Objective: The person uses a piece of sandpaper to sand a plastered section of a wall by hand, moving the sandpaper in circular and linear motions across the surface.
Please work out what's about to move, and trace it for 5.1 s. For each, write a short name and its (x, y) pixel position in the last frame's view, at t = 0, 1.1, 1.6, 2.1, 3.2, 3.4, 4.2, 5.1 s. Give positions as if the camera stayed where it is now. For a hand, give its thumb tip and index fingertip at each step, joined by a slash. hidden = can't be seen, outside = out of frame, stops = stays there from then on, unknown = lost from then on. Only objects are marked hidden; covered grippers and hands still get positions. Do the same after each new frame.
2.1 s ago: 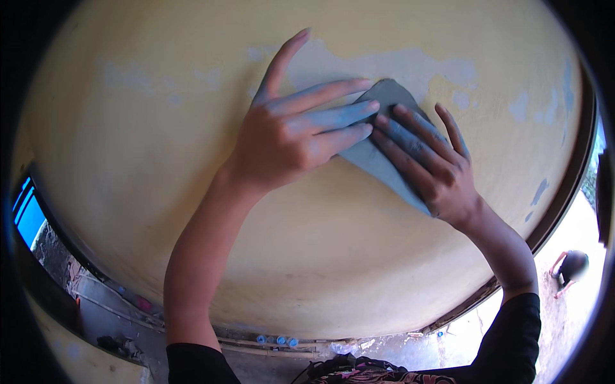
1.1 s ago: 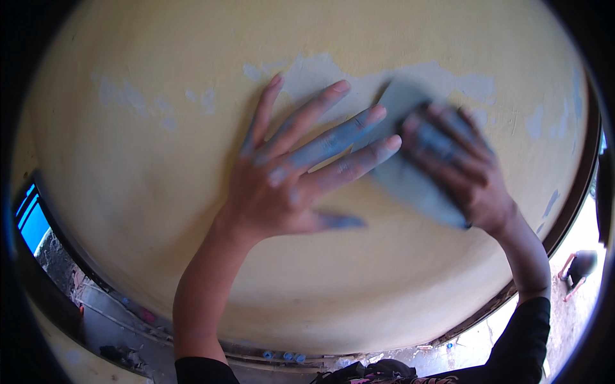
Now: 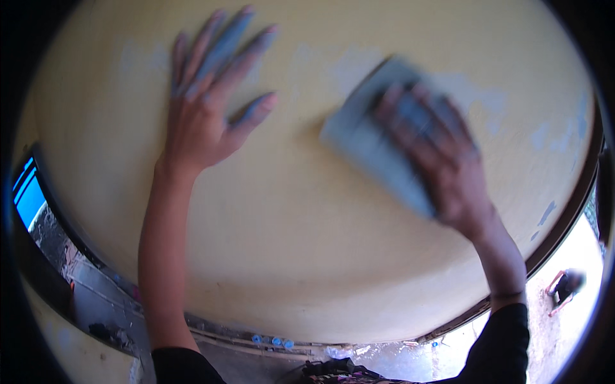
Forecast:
gray-blue sandpaper sheet: (392, 132) (338, 135) (331, 167) (362, 114) (275, 179) (295, 156) (307, 112) (385, 91)
left hand: (272, 92)/(274, 36) (234, 152)/(246, 69) (231, 147)/(239, 60) (246, 172)/(257, 100) (180, 121)/(174, 105) (187, 137)/(182, 109) (189, 171)/(190, 90) (247, 180)/(242, 107)
right hand: (415, 156)/(388, 114) (342, 165)/(308, 119) (336, 197)/(306, 167) (355, 147)/(338, 93) (288, 201)/(254, 181) (299, 186)/(267, 153) (308, 147)/(281, 101) (363, 148)/(345, 94)

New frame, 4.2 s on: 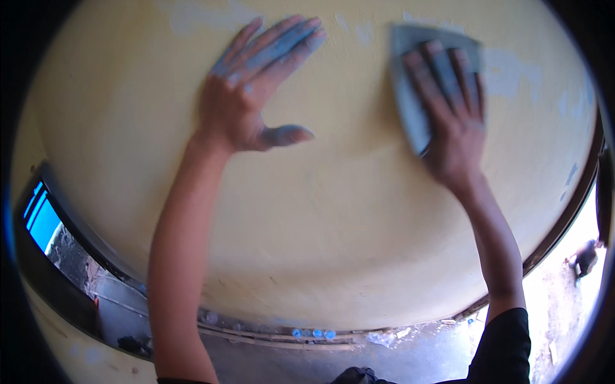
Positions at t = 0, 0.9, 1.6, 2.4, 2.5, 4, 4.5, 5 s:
gray-blue sandpaper sheet: (434, 79) (481, 70) (492, 112) (539, 144) (536, 150) (574, 116) (546, 149) (572, 130)
left hand: (320, 129)/(320, 39) (371, 142)/(373, 66) (428, 131)/(420, 69) (517, 143)/(514, 121) (520, 142)/(518, 119) (521, 133)/(528, 105) (518, 144)/(520, 113) (529, 150)/(531, 118)
right hand: (426, 110)/(416, 65) (460, 114)/(457, 68) (492, 139)/(482, 115) (546, 147)/(544, 129) (545, 153)/(540, 139) (561, 132)/(562, 112) (551, 154)/(546, 137) (563, 145)/(561, 128)

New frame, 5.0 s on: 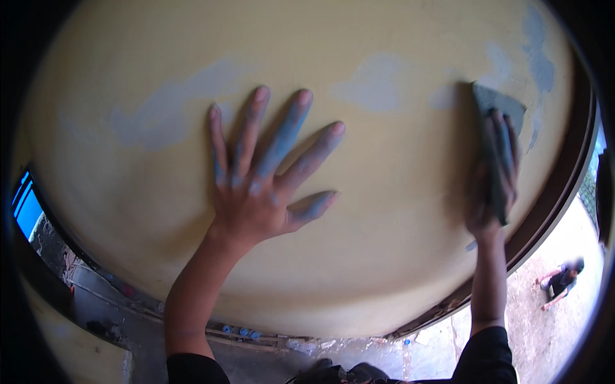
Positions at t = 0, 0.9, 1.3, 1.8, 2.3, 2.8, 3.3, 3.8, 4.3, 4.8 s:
gray-blue sandpaper sheet: (498, 136) (513, 153) (497, 160) (499, 143) (469, 178) (477, 160) (506, 142) (471, 167) (439, 186) (510, 129)
left hand: (324, 188)/(321, 128) (383, 165)/(372, 91) unknown
right hand: (466, 170)/(464, 134) (492, 185)/(501, 148) (486, 192)/(489, 159) (484, 180)/(485, 150) (479, 190)/(471, 164) (481, 190)/(474, 160) (491, 181)/(489, 148) (484, 182)/(475, 150) (453, 203)/(440, 176) (485, 166)/(487, 131)

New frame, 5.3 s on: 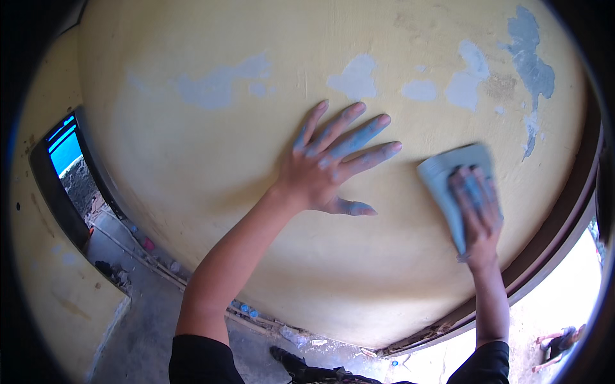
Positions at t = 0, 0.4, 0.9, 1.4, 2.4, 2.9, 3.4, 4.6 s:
gray-blue sandpaper sheet: (461, 188) (487, 177) (444, 199) (482, 164) (322, 186) (403, 174) (382, 201) (362, 183)
right hand: (472, 204)/(464, 176) (468, 204)/(470, 173) (455, 213)/(449, 185) (457, 190)/(462, 159) (310, 198)/(324, 173) (375, 190)/(398, 174) (364, 218)/(383, 199) (336, 198)/(356, 176)

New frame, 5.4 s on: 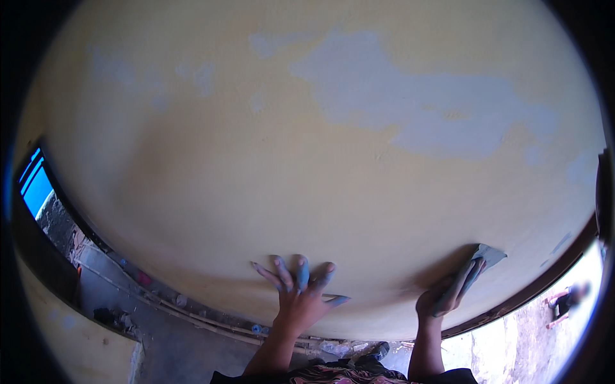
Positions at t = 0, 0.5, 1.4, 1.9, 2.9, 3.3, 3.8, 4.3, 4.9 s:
gray-blue sandpaper sheet: (475, 271) (488, 260) (494, 245) (480, 255) (446, 270) (480, 267) (443, 283) (449, 266) (435, 282)
right hand: (459, 275)/(478, 260) (456, 275)/(465, 252) (468, 258)/(487, 237) (459, 265)/(479, 244) (407, 282)/(426, 263) (446, 275)/(467, 255) (429, 283)/(448, 266) (428, 277)/(447, 256) (420, 285)/(435, 264)

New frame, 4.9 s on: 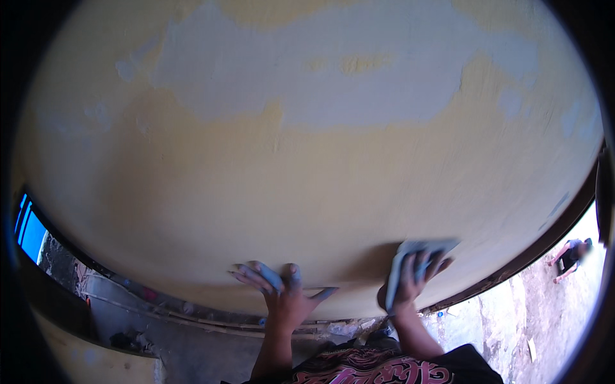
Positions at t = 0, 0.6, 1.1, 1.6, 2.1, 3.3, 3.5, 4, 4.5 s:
gray-blue sandpaper sheet: (417, 265) (470, 228) (427, 263) (425, 267) (489, 234) (528, 228) (540, 211) (527, 230) (527, 235)
left hand: (332, 288)/(291, 260) (330, 289)/(291, 259) (333, 289)/(300, 258) (332, 290)/(301, 261) (329, 294)/(295, 267) (437, 275)/(429, 250) (435, 276)/(425, 252) (467, 264)/(479, 233) (473, 265)/(478, 235)
right hand: (401, 269)/(414, 246) (427, 245)/(459, 216) (409, 267)/(434, 244) (406, 269)/(432, 248) (452, 247)/(477, 229) (518, 236)/(529, 216) (526, 228)/(534, 208) (519, 237)/(522, 223) (519, 239)/(524, 225)

